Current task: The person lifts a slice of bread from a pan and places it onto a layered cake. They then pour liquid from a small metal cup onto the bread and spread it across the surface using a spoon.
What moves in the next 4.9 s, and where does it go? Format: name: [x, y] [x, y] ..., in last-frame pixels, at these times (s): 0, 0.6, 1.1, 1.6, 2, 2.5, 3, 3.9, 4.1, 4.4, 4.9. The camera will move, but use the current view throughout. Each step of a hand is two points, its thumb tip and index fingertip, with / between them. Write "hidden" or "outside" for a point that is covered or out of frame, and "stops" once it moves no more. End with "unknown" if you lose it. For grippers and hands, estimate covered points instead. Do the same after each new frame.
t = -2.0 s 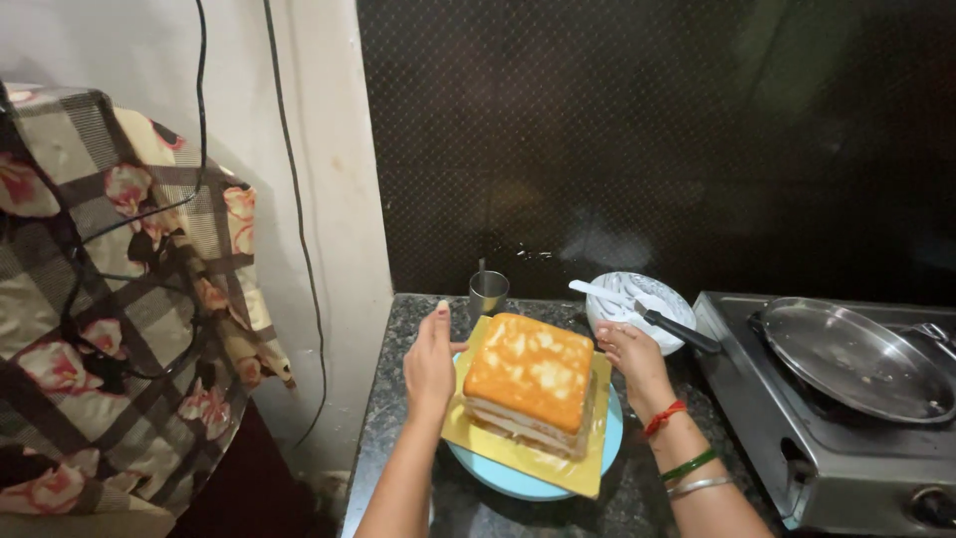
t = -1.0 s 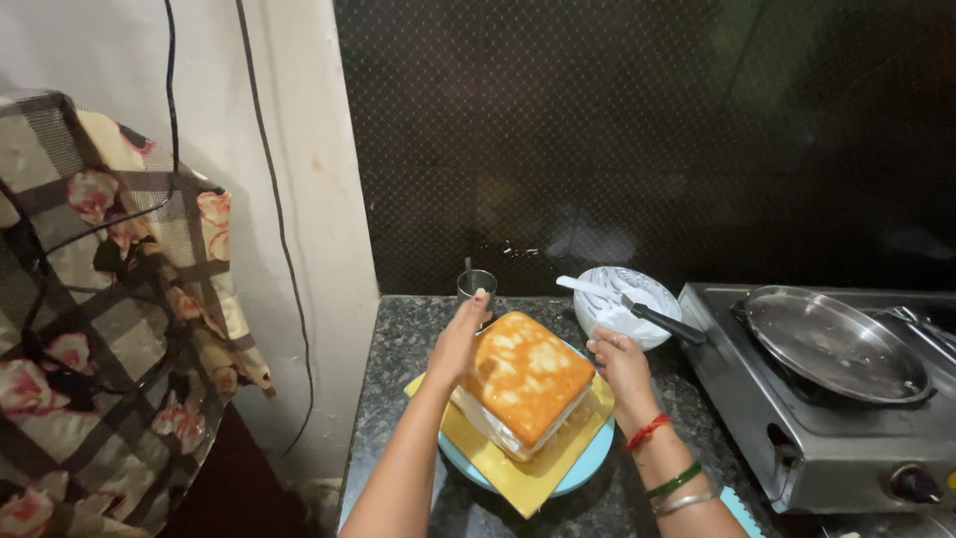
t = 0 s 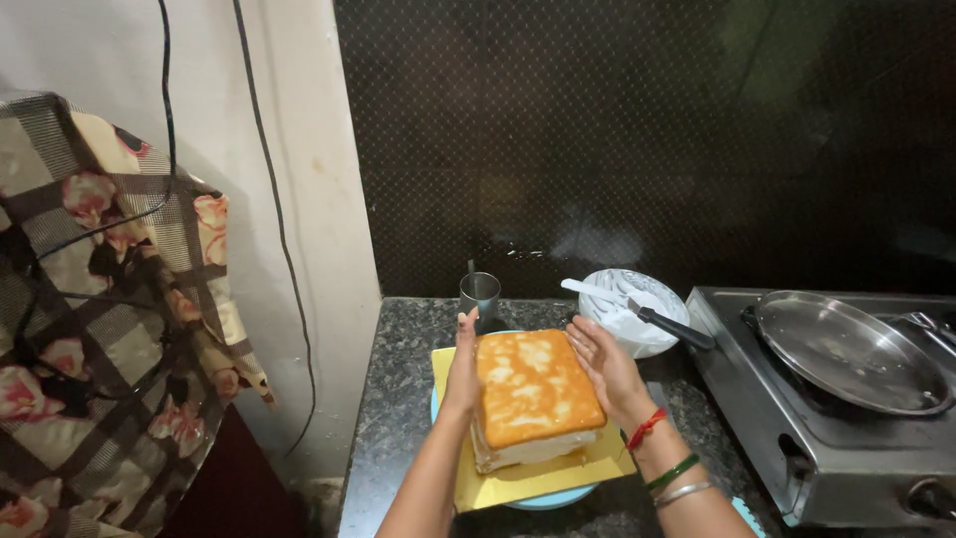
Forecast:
light blue cake turntable: [527, 426] [531, 434] [530, 403] stops
left hand: [457, 323]/[477, 307] [521, 324]/[514, 316] [540, 358]/[515, 324] [533, 370]/[502, 346] [511, 382]/[504, 367] [523, 377]/[524, 375] [537, 373]/[539, 360] [634, 304]/[634, 283] [636, 285]/[620, 273] [597, 275]/[578, 258] [512, 307]/[479, 273]
right hand: [595, 326]/[575, 320] [548, 334]/[547, 332] [526, 369]/[512, 341] [540, 366]/[541, 352] [565, 361]/[557, 344] [581, 365]/[575, 360] [598, 367]/[593, 355] [692, 290]/[678, 275] [677, 268]/[670, 257] [641, 278]/[627, 258] [548, 302]/[549, 264]

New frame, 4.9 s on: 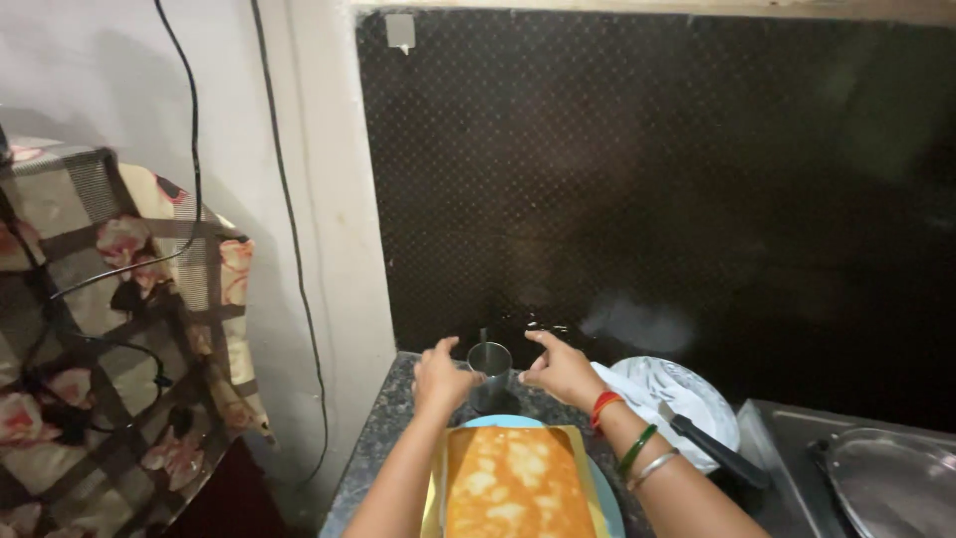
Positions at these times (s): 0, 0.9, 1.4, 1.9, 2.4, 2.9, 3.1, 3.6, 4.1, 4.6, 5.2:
small steel cup: [490, 369] [475, 363] [419, 353] [367, 386] [362, 396] [373, 416] [374, 419] [361, 412] [424, 409] [439, 423] [439, 423]
metal spoon: [484, 347] [470, 345] [408, 337] [353, 374] [344, 387] [356, 407] [357, 408] [341, 410] [455, 387] [461, 417] [502, 409]
left hand: [483, 381]/[451, 340] [489, 387]/[466, 341] [445, 375]/[407, 328] [396, 405]/[350, 363] [388, 414]/[344, 376] [400, 433]/[353, 394] [404, 437]/[354, 395] [396, 422]/[351, 395] [457, 439]/[417, 372] [467, 447]/[430, 376] [466, 450]/[426, 375]
right hand: [523, 380]/[529, 335] [492, 374]/[497, 358] [497, 359]/[500, 365] [451, 378]/[465, 386] [448, 383]/[465, 393] [445, 388]/[470, 396] [450, 386]/[476, 391] [437, 381]/[447, 364] [462, 394]/[467, 365] [470, 404]/[464, 404] [551, 375]/[534, 385]

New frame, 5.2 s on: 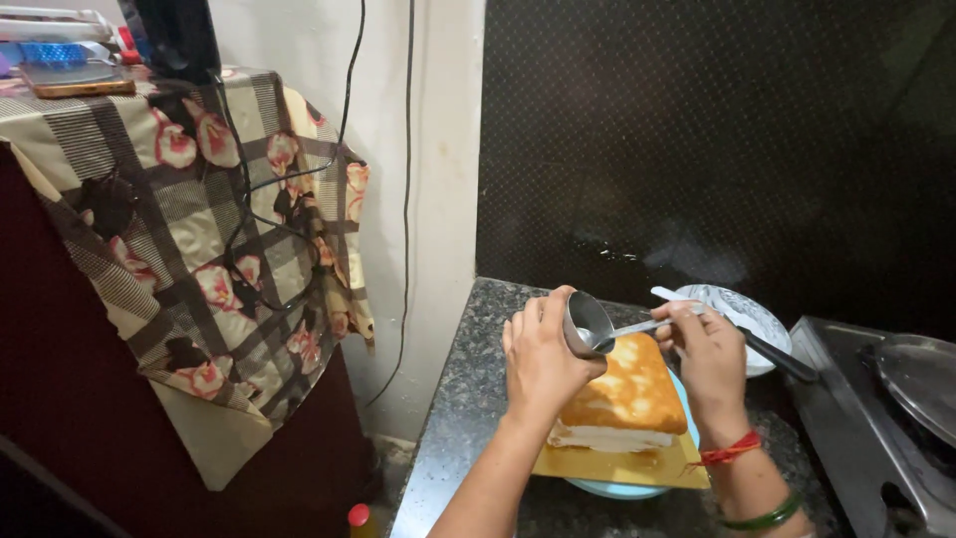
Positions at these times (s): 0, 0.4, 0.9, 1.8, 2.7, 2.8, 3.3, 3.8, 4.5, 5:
small steel cup: [584, 326] [565, 326] [519, 321] [510, 317] [508, 320] [507, 320] [508, 321] [530, 342] [518, 339] [513, 332]
metal spoon: [629, 330] [644, 323] [645, 368] [643, 386] [631, 368] [625, 374] [609, 355] [595, 302] [594, 335] [627, 356]
left hand: [595, 358]/[568, 289] [587, 359]/[548, 289] [544, 343]/[501, 291] [541, 334]/[491, 291] [539, 339]/[489, 295] [538, 338]/[490, 295] [539, 340]/[494, 296] [543, 373]/[520, 308] [536, 367]/[507, 305] [532, 359]/[499, 302]
right hand: [678, 307]/[658, 315] [712, 300]/[691, 308] [705, 349]/[687, 356] [692, 357]/[676, 368] [675, 344]/[661, 354] [671, 344]/[657, 357] [647, 330]/[635, 339] [648, 289]/[630, 294] [643, 310]/[628, 320] [668, 331]/[656, 340]

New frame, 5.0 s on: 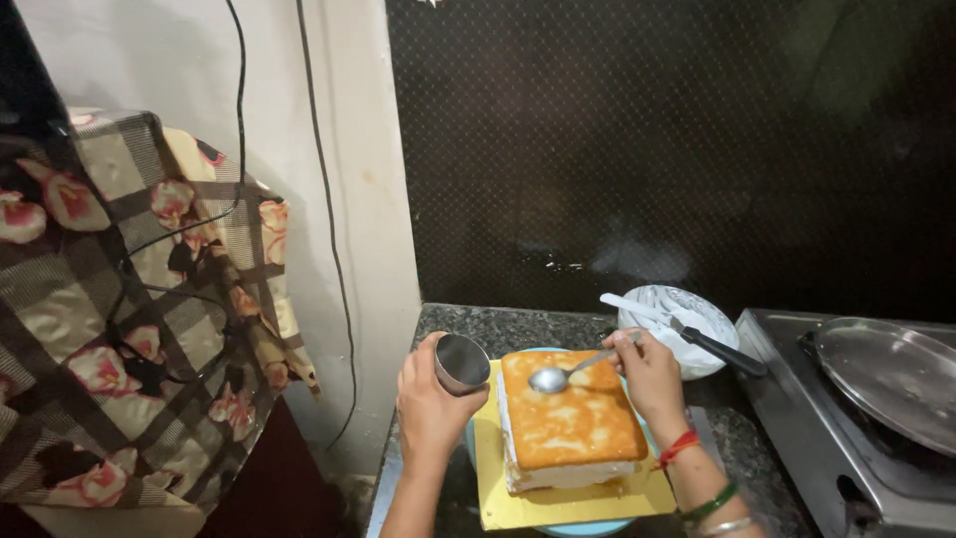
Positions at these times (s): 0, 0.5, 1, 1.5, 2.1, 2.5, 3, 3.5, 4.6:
small steel cup: [460, 365] [460, 366] [459, 368] [462, 369] [494, 359] [474, 362] [473, 362] [467, 365] [510, 355]
metal spoon: [583, 366] [564, 362] [552, 348] [549, 324] [540, 345] [597, 367] [581, 354] [554, 342] [536, 341]
left hand: [484, 390]/[441, 335] [485, 391]/[440, 335] [485, 392]/[441, 337] [488, 395]/[446, 340] [510, 388]/[474, 323] [495, 388]/[457, 332] [496, 388]/[455, 332] [491, 389]/[450, 335] [522, 380]/[492, 317]
right hand: [619, 335]/[609, 345] [599, 332]/[589, 342] [584, 328]/[576, 334] [582, 311]/[573, 315] [584, 317]/[571, 325] [635, 338]/[623, 350] [613, 329]/[603, 337] [580, 318]/[575, 327] [544, 325]/[536, 335]

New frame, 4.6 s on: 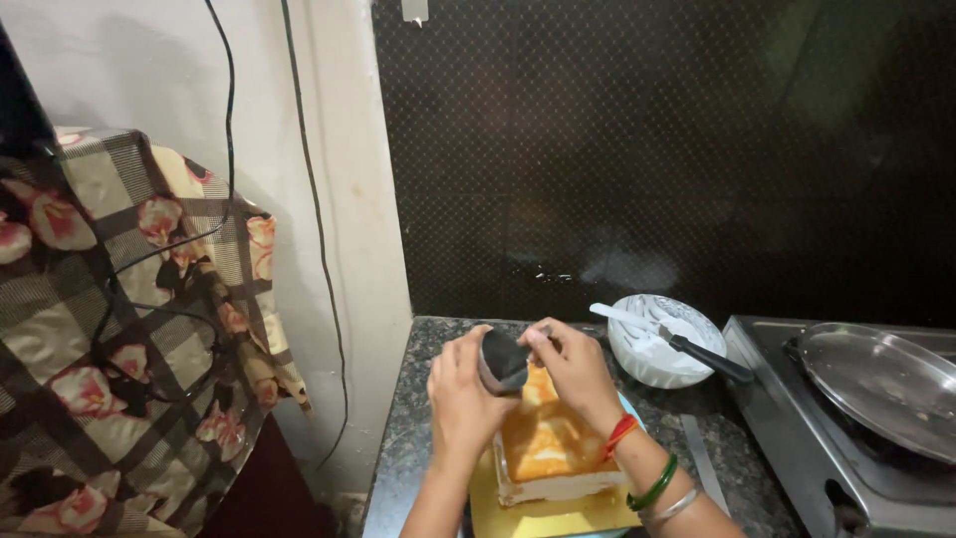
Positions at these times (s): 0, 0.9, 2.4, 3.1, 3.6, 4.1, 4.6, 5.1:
small steel cup: [500, 363] [477, 362] [463, 363] [522, 344] [485, 347] [487, 355] [483, 356] [493, 353]
metal spoon: [526, 348] [607, 369] [569, 344] [552, 335] [600, 349] [612, 367] [589, 351] [612, 334]
left hand: [513, 388]/[481, 326] [501, 390]/[460, 332] [487, 387]/[443, 333] [534, 376]/[506, 308] [504, 378]/[465, 315] [507, 386]/[468, 323] [502, 389]/[466, 326] [511, 384]/[474, 320]
right hand: [533, 332]/[525, 343] [644, 344]/[634, 355] [599, 322]/[592, 330] [567, 315]/[558, 324] [645, 323]/[631, 333] [647, 345]/[636, 354] [620, 334]/[610, 340] [654, 320]/[644, 324]

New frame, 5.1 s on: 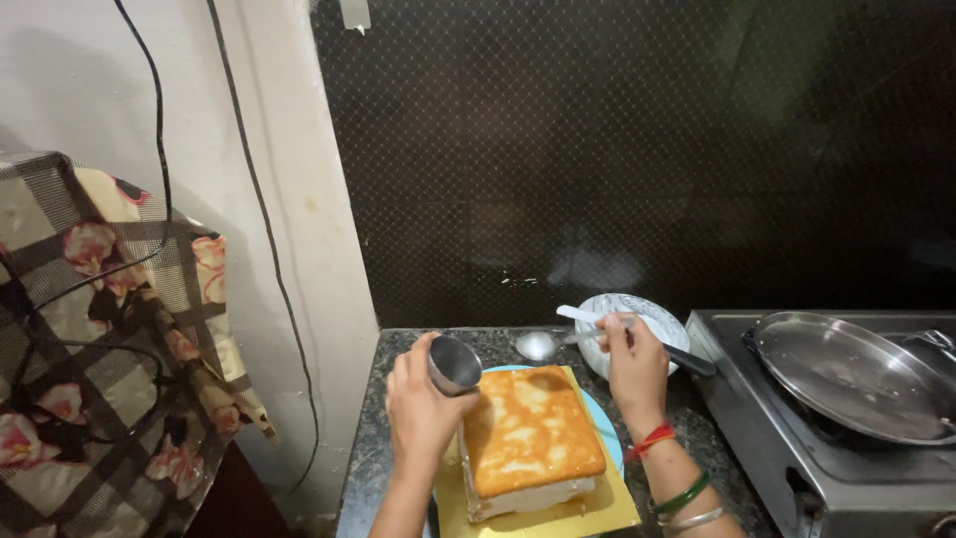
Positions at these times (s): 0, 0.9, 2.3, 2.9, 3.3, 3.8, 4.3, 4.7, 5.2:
small steel cup: [453, 366] [471, 361] [463, 370] [466, 369] [502, 366] [492, 368] [474, 372] [468, 373] [457, 377]
metal spoon: [572, 338] [579, 357] [609, 371] [604, 353] [543, 345] [576, 355] [619, 376] [586, 361] [589, 366]
left hand: [473, 397]/[431, 335] [489, 393]/[452, 328] [484, 404]/[442, 334] [486, 403]/[446, 338] [520, 401]/[486, 331] [511, 399]/[474, 332] [493, 402]/[453, 338] [486, 402]/[447, 340] [481, 407]/[437, 341]
right hand: [611, 320]/[603, 325] [623, 330]/[609, 340] [644, 349]/[633, 357] [638, 342]/[628, 344] [571, 322]/[558, 330] [621, 328]/[607, 338] [658, 352]/[646, 359] [617, 337]/[607, 345] [622, 343]/[612, 351]

